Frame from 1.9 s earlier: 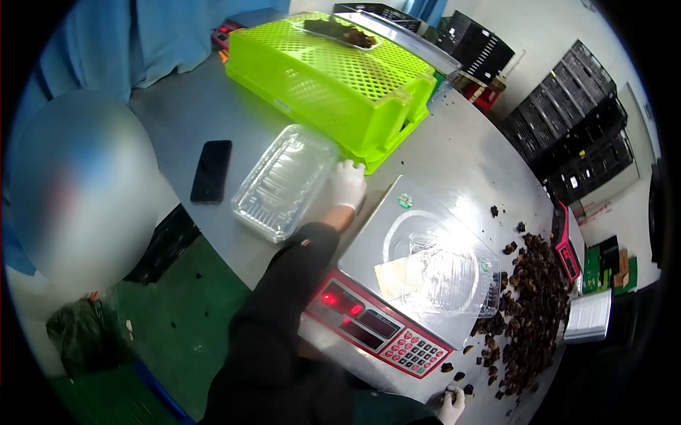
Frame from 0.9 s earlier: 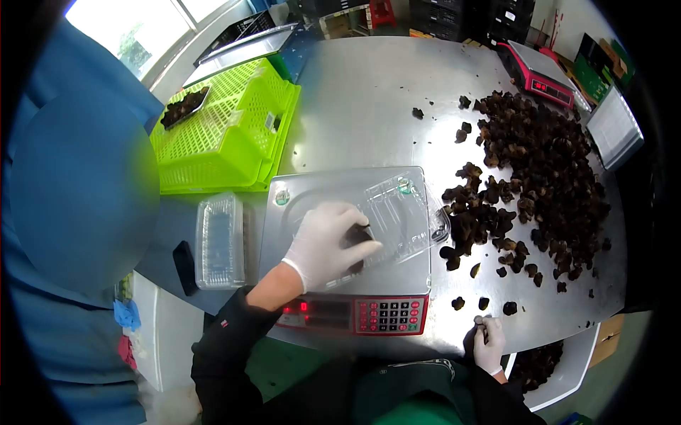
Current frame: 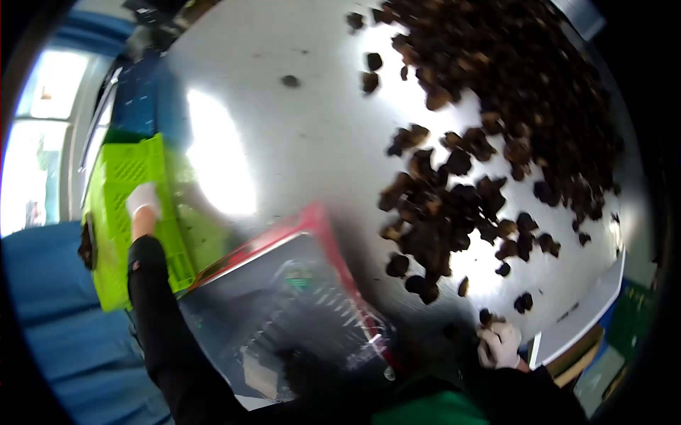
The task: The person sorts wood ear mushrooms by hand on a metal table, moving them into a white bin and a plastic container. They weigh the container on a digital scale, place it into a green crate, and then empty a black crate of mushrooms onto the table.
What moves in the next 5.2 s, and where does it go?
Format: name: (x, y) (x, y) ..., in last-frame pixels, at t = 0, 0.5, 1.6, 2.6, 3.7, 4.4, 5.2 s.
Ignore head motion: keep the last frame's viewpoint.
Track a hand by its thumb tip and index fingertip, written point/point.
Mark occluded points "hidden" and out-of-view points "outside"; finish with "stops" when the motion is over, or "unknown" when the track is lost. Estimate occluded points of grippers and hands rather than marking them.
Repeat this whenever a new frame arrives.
left hand: (153, 198)/(154, 194) (154, 200)/(154, 196) (462, 381)/(463, 383) (501, 288)/(501, 264) (468, 317)/(473, 309) (474, 344)/(479, 339) (467, 298)/(446, 292)
right hand: (482, 343)/(479, 335) (479, 343)/(477, 334) (501, 351)/(501, 345) (530, 290)/(532, 272) (499, 289)/(503, 289) (511, 334)/(524, 313) (522, 285)/(537, 247)

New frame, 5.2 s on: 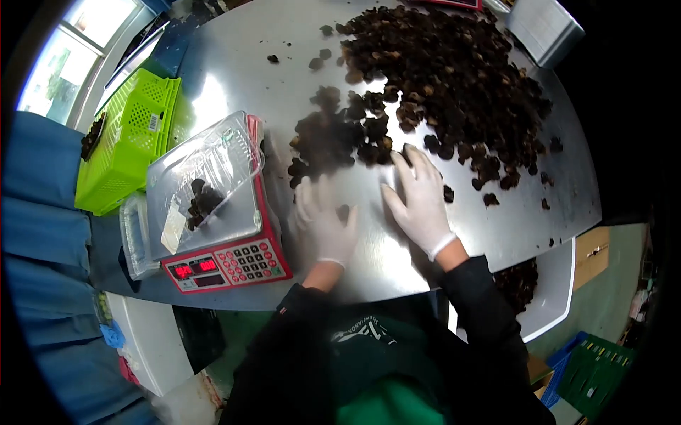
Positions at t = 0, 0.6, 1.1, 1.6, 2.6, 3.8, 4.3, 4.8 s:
large handful of wood ear mushrooms: (335, 138) (347, 157) (393, 201) (402, 196) (229, 170) (206, 186) stops
few wood ear mushroom pieces: hidden hidden hidden hidden hidden (387, 173) (387, 173) (399, 183)
left hand: (349, 209)/(321, 177) (352, 170)/(291, 142) (404, 238)/(372, 189) (403, 240)/(383, 178) (233, 190)/(195, 139) (109, 240)/(103, 226) (128, 252)/(125, 235) (137, 245)/(137, 227)
right hand: (389, 188)/(399, 154) (304, 138)/(302, 134) (378, 202)/(372, 182) (404, 198)/(419, 168) (203, 149)/(204, 132) (454, 210)/(466, 187) (420, 219)/(455, 184) (400, 196)/(401, 169)

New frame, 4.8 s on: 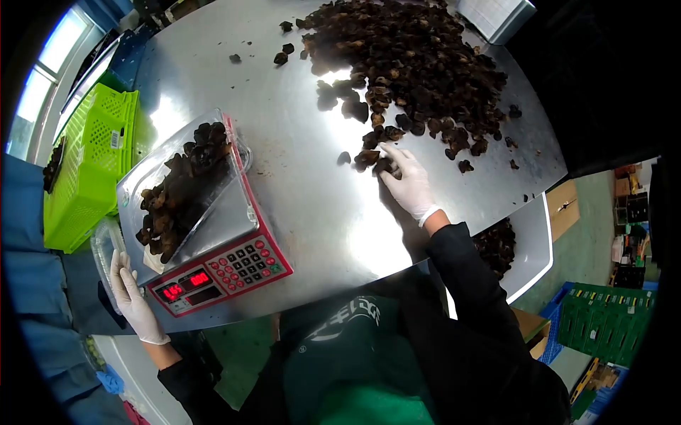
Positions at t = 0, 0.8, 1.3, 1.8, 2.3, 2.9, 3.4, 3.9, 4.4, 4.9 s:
clear plastic tray: (191, 189) (191, 189) (191, 189) (191, 189) (191, 189) (124, 158) (77, 176) (56, 190) stops
clear plastic tray: (110, 260) (110, 260) (110, 260) (110, 260) (110, 260) (110, 260) (110, 260) (113, 263) (119, 260) (140, 215)
large handful of wood ear mushrooms: (186, 188) (186, 188) (186, 188) (186, 188) (186, 188) (118, 159) (76, 175) (55, 190) stops
few wood ear mushroom pieces: (380, 161) (264, 125) hidden hidden hidden hidden hidden hidden hidden hidden
left hand: (120, 270)/(116, 251) (129, 243)/(122, 226) (133, 260)/(123, 245) (120, 283)/(110, 270) (145, 268)/(146, 257) (89, 219)/(90, 210) (54, 223)/(56, 218) (118, 253)/(116, 256) (113, 257)/(115, 262) (137, 236)/(132, 231)
right hand: (384, 173)/(382, 147) (260, 125)/(253, 112) (227, 193)/(207, 184) (282, 122)/(265, 114) (254, 143)/(251, 137) (147, 124)/(151, 126) (80, 167)/(85, 172) (67, 191)/(65, 191) (275, 179)/(264, 167) (350, 172)/(345, 158)

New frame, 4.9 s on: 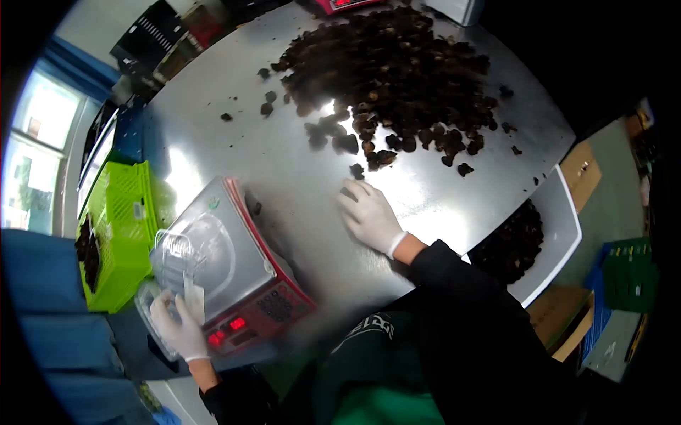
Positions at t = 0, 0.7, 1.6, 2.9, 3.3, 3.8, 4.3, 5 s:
left hand: (176, 298)/(171, 294) (269, 196)/(262, 191) (454, 214)/(457, 189) (469, 219)/(470, 202) (392, 225)/(377, 202) (345, 213)/(314, 201) (355, 215)/(300, 208) (387, 218)/(340, 188)
right hand: (348, 209)/(340, 198) (492, 219)/(488, 212) (507, 177)/(509, 162) (529, 160)/(530, 156) (531, 191)/(542, 178) (487, 164)/(500, 151) (501, 159)/(508, 154) (466, 152)/(481, 143)

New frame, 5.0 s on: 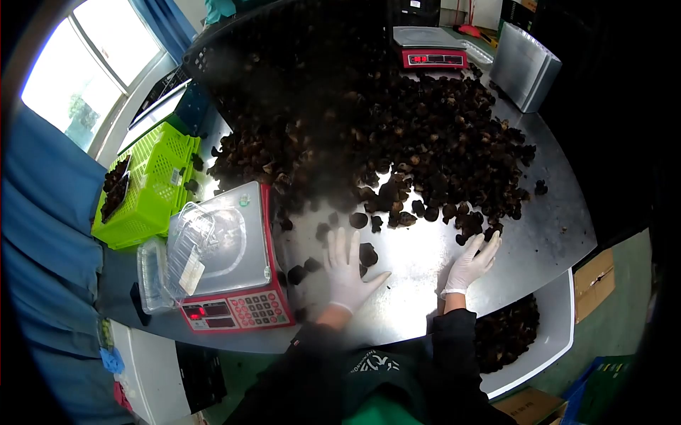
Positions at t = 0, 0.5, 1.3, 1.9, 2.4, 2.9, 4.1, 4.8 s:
left hand: (387, 272)/(355, 232) (385, 276)/(364, 238) (384, 277)/(371, 243) (392, 283)/(371, 238) unknown
right hand: (479, 236)/(497, 231) (478, 236)/(495, 231) (441, 240)/(437, 234) (477, 240)/(497, 235) (475, 242)/(492, 235) (475, 241)/(491, 233) (476, 243)/(491, 236) (488, 258)/(491, 250)

